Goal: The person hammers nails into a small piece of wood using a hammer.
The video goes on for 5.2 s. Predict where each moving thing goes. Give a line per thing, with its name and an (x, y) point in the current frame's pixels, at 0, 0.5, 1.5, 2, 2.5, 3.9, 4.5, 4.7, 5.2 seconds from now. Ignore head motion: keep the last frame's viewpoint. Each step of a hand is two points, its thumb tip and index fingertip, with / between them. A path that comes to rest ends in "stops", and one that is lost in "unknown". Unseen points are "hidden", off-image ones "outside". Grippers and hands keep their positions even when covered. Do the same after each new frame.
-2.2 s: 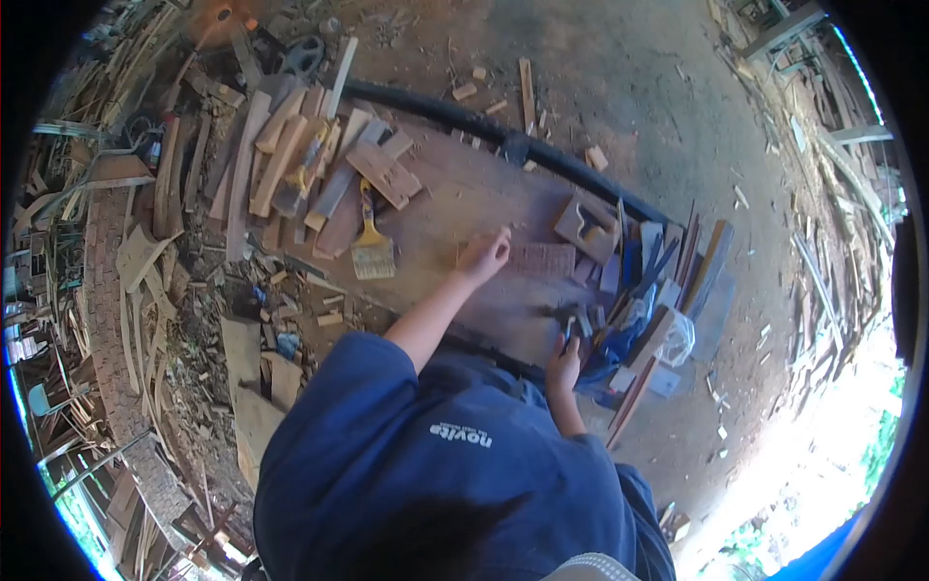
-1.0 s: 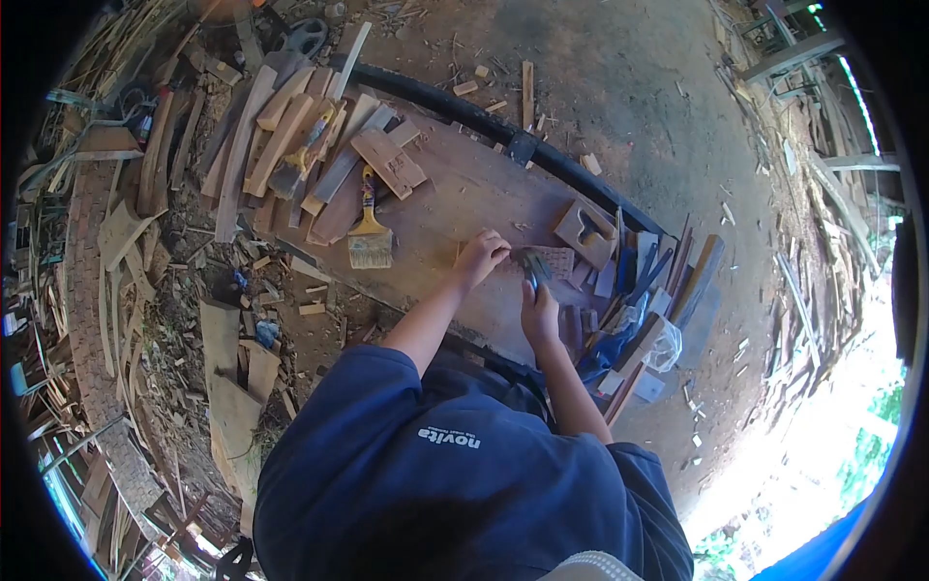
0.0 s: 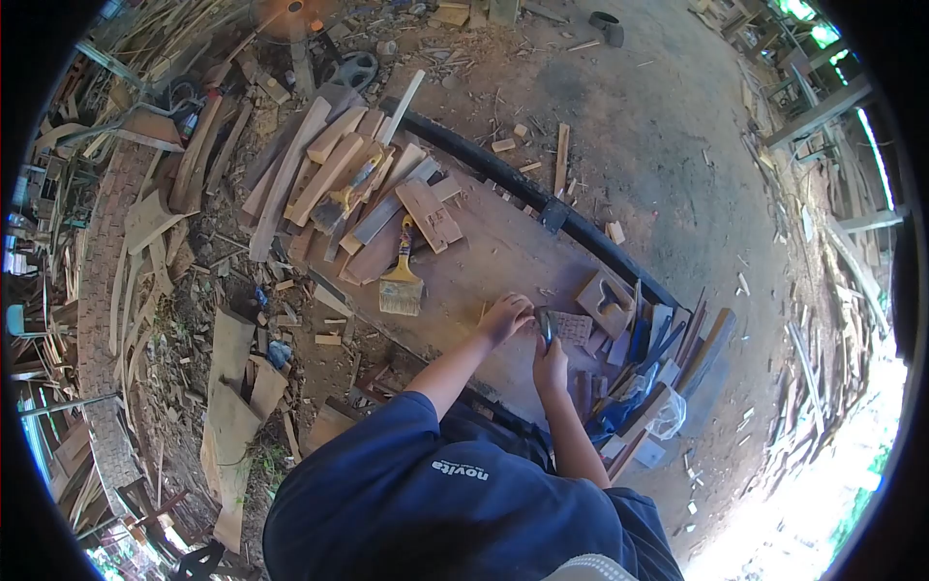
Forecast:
dark claw hammer: (546, 328) (546, 333) (550, 331) (546, 328) (548, 321) (557, 329) (556, 327) (547, 324) (584, 337)
right hand: (541, 340)/(547, 344) (539, 345)/(545, 350) (545, 340)/(549, 347) (540, 341)/(546, 347) (541, 335)/(548, 344) (545, 338)/(550, 343) (545, 340)/(549, 342) (541, 335)/(546, 341) (571, 346)/(570, 359)

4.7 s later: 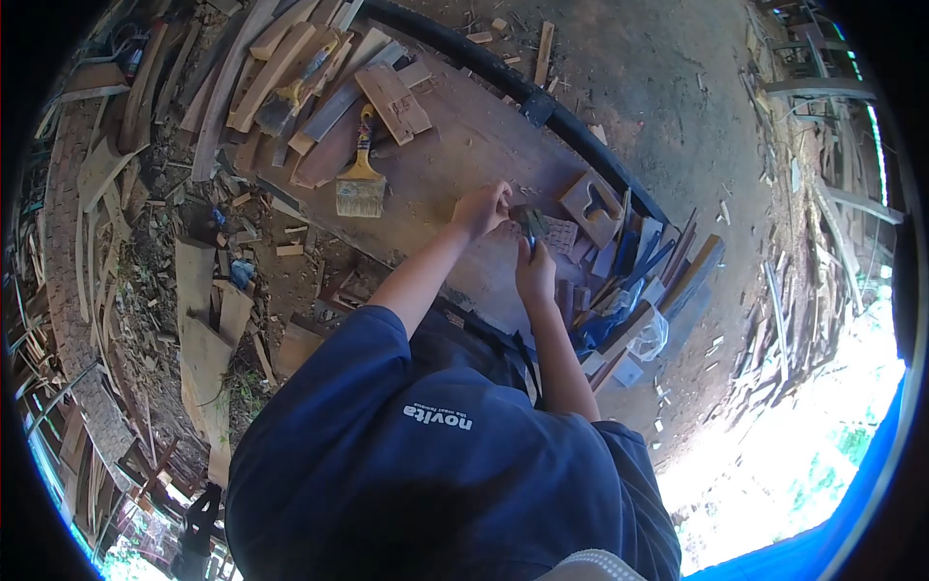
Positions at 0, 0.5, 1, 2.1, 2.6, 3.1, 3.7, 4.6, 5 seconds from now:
dark claw hammer: (530, 228) (572, 245) (563, 258) (547, 241) (568, 281) (562, 267) (535, 233) (537, 236) (541, 240)
left hand: (511, 215)/(506, 195) (518, 219)/(519, 216) (517, 216)/(518, 214) (513, 220)/(519, 209) (517, 215)/(516, 206) stops
right hand: (523, 241)/(528, 247) (558, 255)/(554, 269) (551, 267)/(547, 282) (533, 251)/(535, 253) (554, 293)/(555, 290) (552, 277)/(553, 275) (527, 245)/(530, 248) (525, 248)/(530, 244) (527, 249)/(530, 251)

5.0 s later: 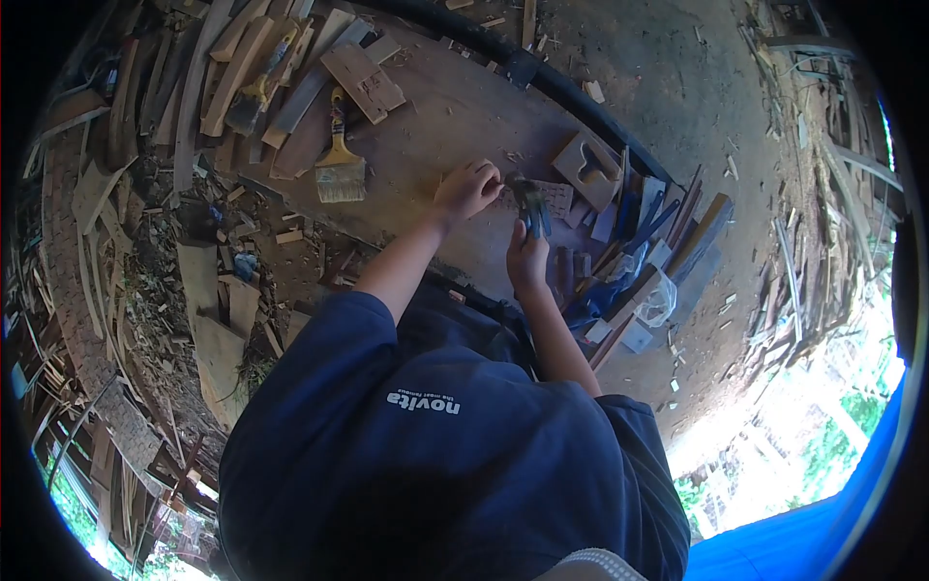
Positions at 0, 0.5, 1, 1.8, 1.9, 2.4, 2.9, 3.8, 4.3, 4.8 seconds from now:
dark claw hammer: (531, 209) (554, 229) (564, 262) (571, 281) (571, 281) (568, 280) (570, 283) (568, 280) (564, 281) (560, 277)
left hand: (497, 189)/(496, 178) (503, 202)/(501, 195) (506, 205)/(502, 197) (608, 184)/(607, 173) (607, 183)/(604, 174) (595, 172)/(592, 167) (592, 171)/(589, 164) (582, 182)/(577, 174) (482, 206)/(478, 205) (487, 196)/(480, 196)
right hand: (516, 220)/(520, 222) (536, 239)/(535, 244) (552, 273)/(549, 277) (561, 289)/(555, 291) (561, 289)/(555, 292) (557, 289)/(553, 290) (561, 290)/(554, 300) (557, 289)/(551, 294) stops

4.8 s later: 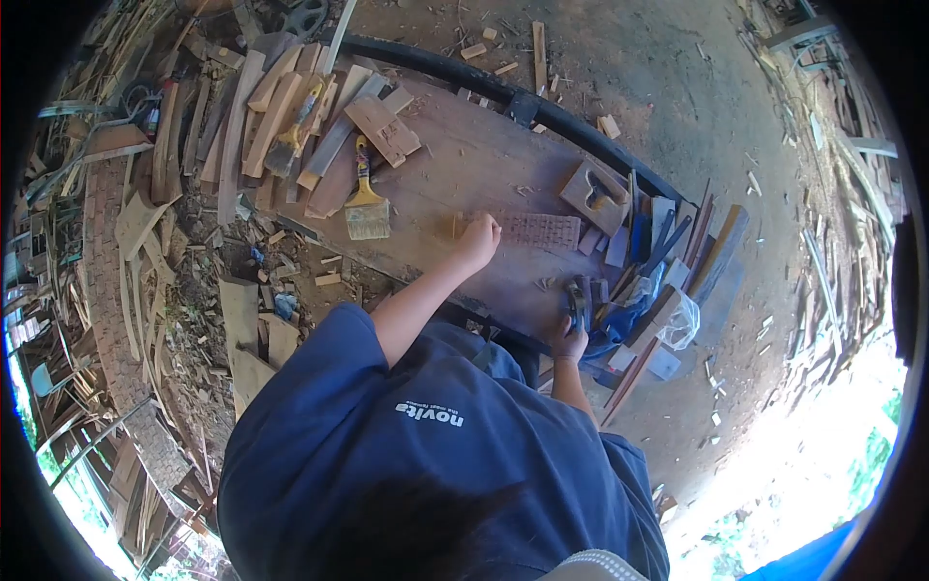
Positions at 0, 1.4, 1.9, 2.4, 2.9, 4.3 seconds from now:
dark claw hammer: (578, 304) (578, 306) (530, 259) (524, 244) (527, 239) (577, 293)
left hand: (499, 228)/(493, 229) (503, 229)/(502, 222) (503, 227)/(499, 223) (499, 230)/(497, 223) (500, 229)/(497, 222) (519, 236)/(515, 224)
right hand: (569, 315)/(569, 322) (564, 316)/(571, 315) (519, 274)/(525, 269) (515, 256)/(520, 265) (517, 256)/(523, 253) (564, 305)/(559, 318)

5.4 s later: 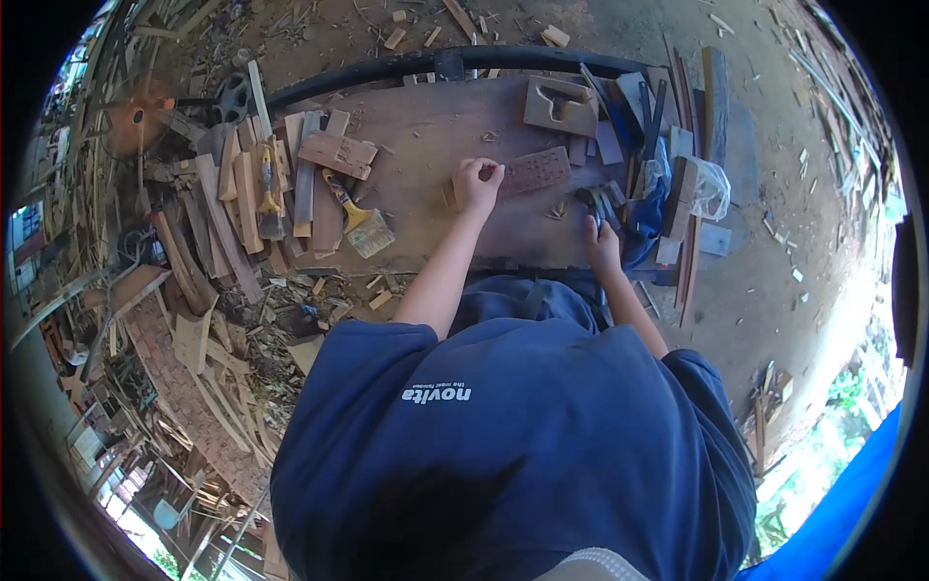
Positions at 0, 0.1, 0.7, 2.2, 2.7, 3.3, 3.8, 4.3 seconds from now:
dark claw hammer: (598, 209) (598, 209) (608, 196) (613, 185) (613, 183) (605, 178) (534, 184) (509, 195)
left hand: (503, 167)/(493, 167) (502, 168)/(493, 167) (511, 159)/(496, 157) (485, 192)/(478, 198) (481, 185)/(476, 191) (490, 189)/(484, 186) stops
right hand: (590, 216)/(595, 230) (590, 217)/(593, 229) (600, 202)/(597, 224) (612, 176)/(618, 217) (612, 178)/(622, 207) (603, 181)/(613, 210) (529, 203)/(537, 196) (507, 218)/(518, 203)

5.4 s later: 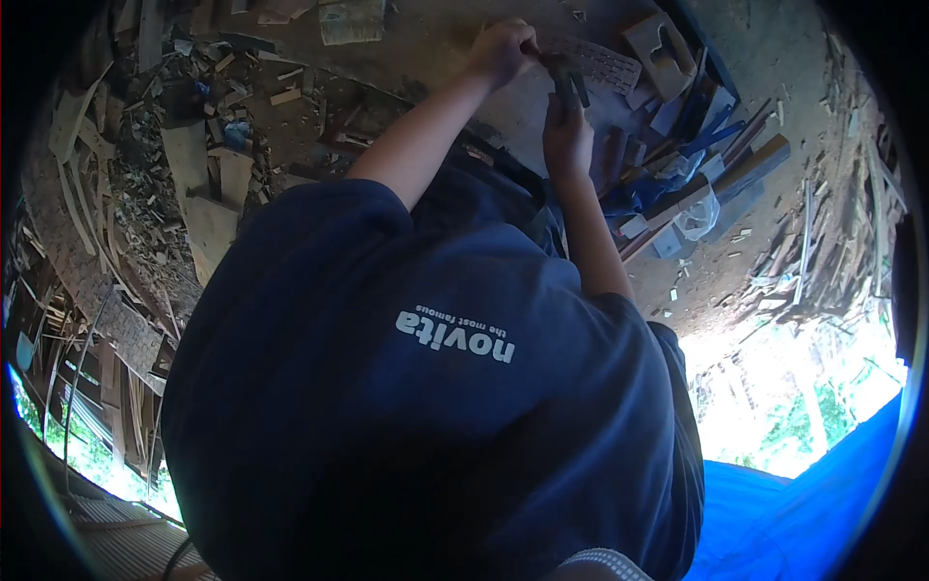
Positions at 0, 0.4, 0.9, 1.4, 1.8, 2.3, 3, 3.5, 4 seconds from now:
dark claw hammer: (566, 83) (591, 152) (589, 163) (589, 165) (590, 165) (597, 163) stops
left hand: (547, 59)/(528, 52) (546, 67)/(536, 48) (646, 61)/(645, 56) (669, 55)/(669, 50) (671, 42)/(669, 33) (543, 48)/(540, 46) (552, 66)/(549, 63) stops
right hand: (554, 99)/(567, 92) (579, 164)/(584, 170) (579, 176)/(586, 180) stops

